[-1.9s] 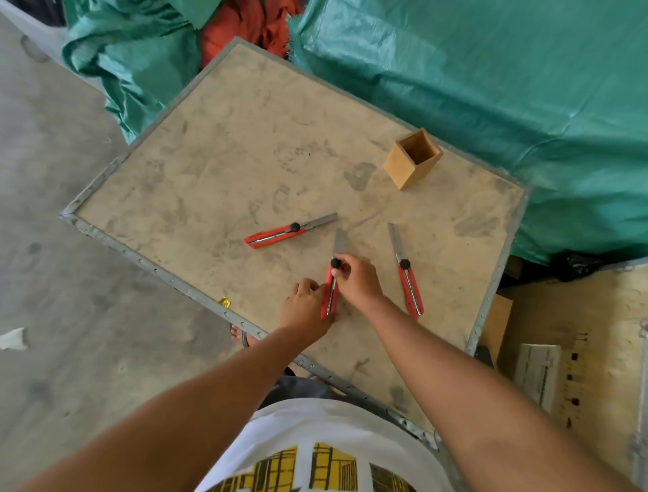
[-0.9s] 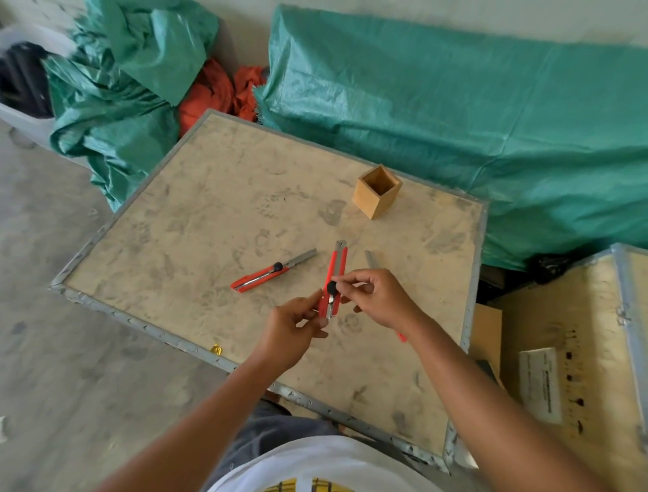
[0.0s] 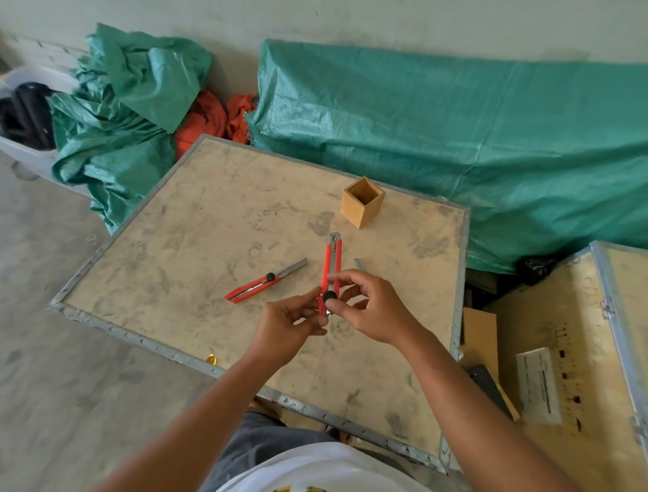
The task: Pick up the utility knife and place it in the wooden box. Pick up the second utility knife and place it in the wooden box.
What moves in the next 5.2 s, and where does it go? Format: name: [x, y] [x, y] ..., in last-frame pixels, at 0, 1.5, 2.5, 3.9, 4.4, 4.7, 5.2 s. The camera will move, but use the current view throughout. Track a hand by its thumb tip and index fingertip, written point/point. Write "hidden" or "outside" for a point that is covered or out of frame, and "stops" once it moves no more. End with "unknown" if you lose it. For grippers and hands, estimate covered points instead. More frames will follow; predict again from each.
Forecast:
red utility knife: [331, 276] [377, 185] [375, 189] stops
red utility knife: [258, 284] hidden [258, 280] [305, 246] [347, 240] [349, 237] [344, 212]
left hand: [324, 322]/[324, 288] [359, 200]/[354, 185] [255, 282]/[250, 266] [283, 288]/[292, 257] [328, 293]/[332, 257] [334, 289]/[337, 254] [325, 265]/[332, 232]
right hand: [329, 302]/[328, 285] [382, 186]/[377, 179] [286, 268]/[286, 261] [314, 240]/[311, 230] [343, 264]/[334, 247] [340, 264]/[340, 246] [332, 236]/[337, 227]

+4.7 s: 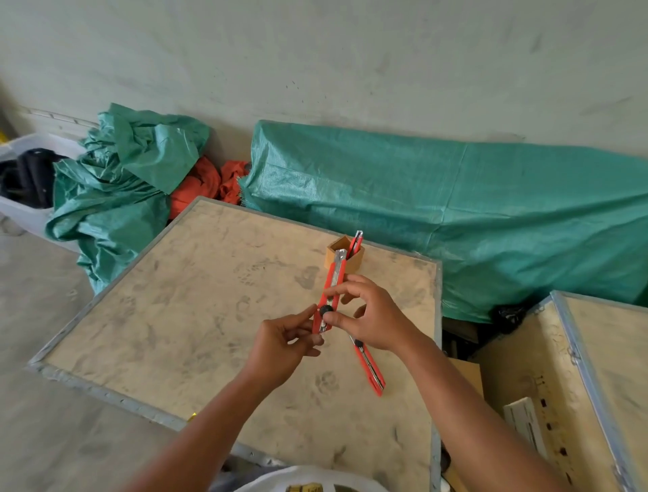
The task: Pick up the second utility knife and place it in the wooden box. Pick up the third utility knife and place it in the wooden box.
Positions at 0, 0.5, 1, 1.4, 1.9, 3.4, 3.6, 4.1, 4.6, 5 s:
red utility knife: [330, 291] [326, 271] [346, 245] [355, 224] [344, 243] stops
red utility knife: [367, 362] [367, 362] [367, 362] [367, 362] [367, 362] [364, 361] [359, 351] [330, 322] [326, 306] [330, 300]
left hand: [317, 340]/[320, 307] [310, 317]/[315, 286] [324, 275]/[330, 252] [343, 250]/[340, 234] [343, 260]/[334, 242] [362, 368]/[363, 356] [353, 362]/[356, 339] [313, 347]/[324, 326] [313, 334]/[320, 316] [318, 328]/[325, 306]
right hand: [322, 315]/[322, 299] [315, 290]/[320, 282] [353, 244]/[355, 230] [361, 227]/[359, 214] [352, 243]/[346, 235] [361, 344]/[356, 339] [365, 331]/[359, 325] [335, 318]/[330, 307] [327, 328]/[322, 313] [328, 319]/[330, 303]

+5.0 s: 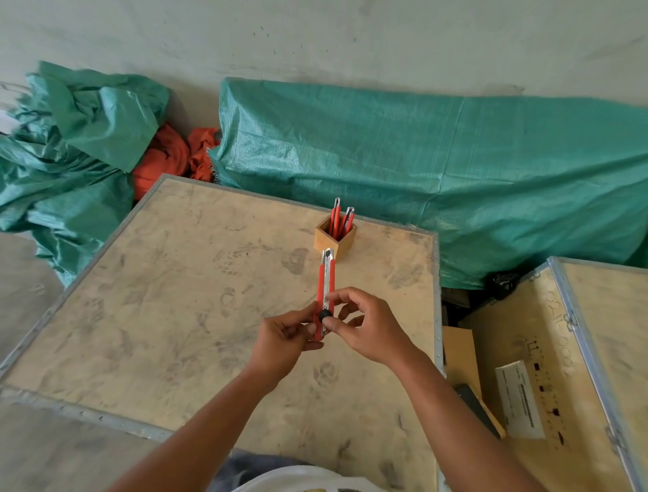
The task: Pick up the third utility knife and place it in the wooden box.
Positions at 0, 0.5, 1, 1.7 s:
red utility knife: [325, 295] [327, 288] [338, 256] [346, 206]
left hand: [314, 329]/[321, 305] [316, 322]/[323, 299] [321, 288]/[330, 267] [333, 236]/[323, 219]
right hand: [325, 320]/[326, 300] [329, 316]/[326, 297] [345, 265]/[344, 249] [351, 215]/[349, 206]

